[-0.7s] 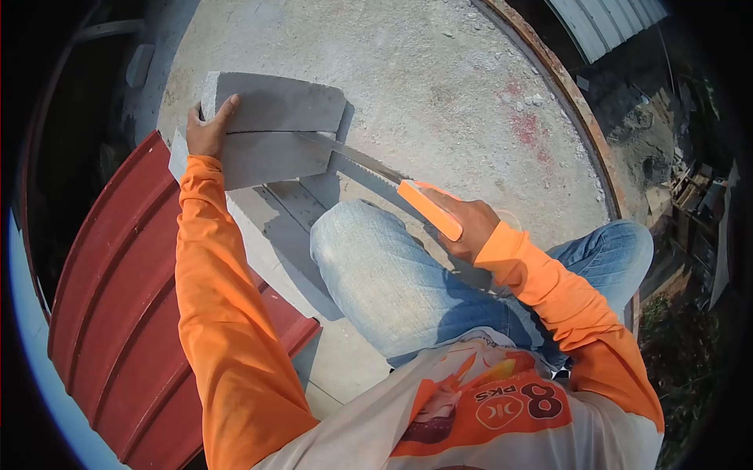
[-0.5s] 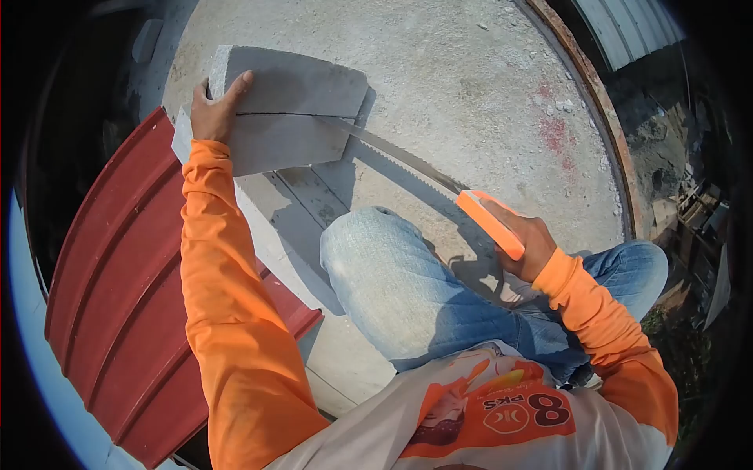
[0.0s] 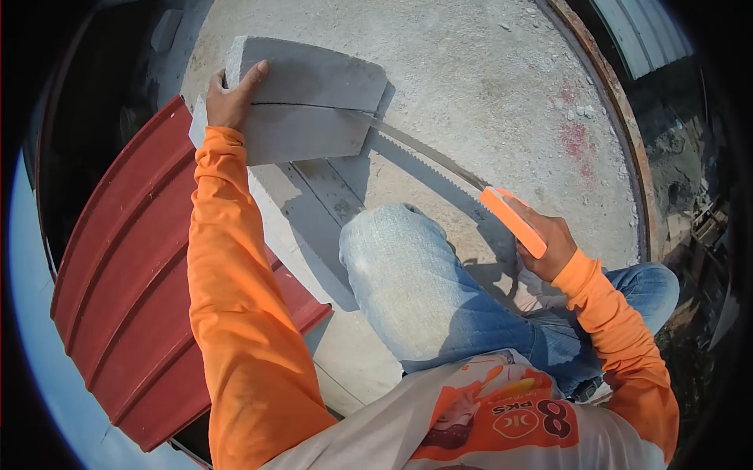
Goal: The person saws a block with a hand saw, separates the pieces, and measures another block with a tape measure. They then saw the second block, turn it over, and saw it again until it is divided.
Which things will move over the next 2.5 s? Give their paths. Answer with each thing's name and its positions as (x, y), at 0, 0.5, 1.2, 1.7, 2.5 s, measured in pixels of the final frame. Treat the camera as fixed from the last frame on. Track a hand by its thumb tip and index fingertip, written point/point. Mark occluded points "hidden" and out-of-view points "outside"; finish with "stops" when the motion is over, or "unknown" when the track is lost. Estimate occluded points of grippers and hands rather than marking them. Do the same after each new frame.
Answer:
hand saw with orange handle: (466, 176) (472, 185) (396, 180) (388, 179) (430, 180)
gray concrete block with saw cut: (306, 102) (305, 100) (308, 89) (316, 91) (326, 92)
left hand: (266, 64)/(231, 72) (261, 65)/(233, 71) (285, 43)/(254, 40) (312, 108)/(293, 99) (317, 111)/(301, 99)
right hand: (508, 227)/(492, 190) (513, 234)/(500, 197) (423, 224)/(413, 191) (422, 224)/(409, 190) (457, 226)/(450, 193)

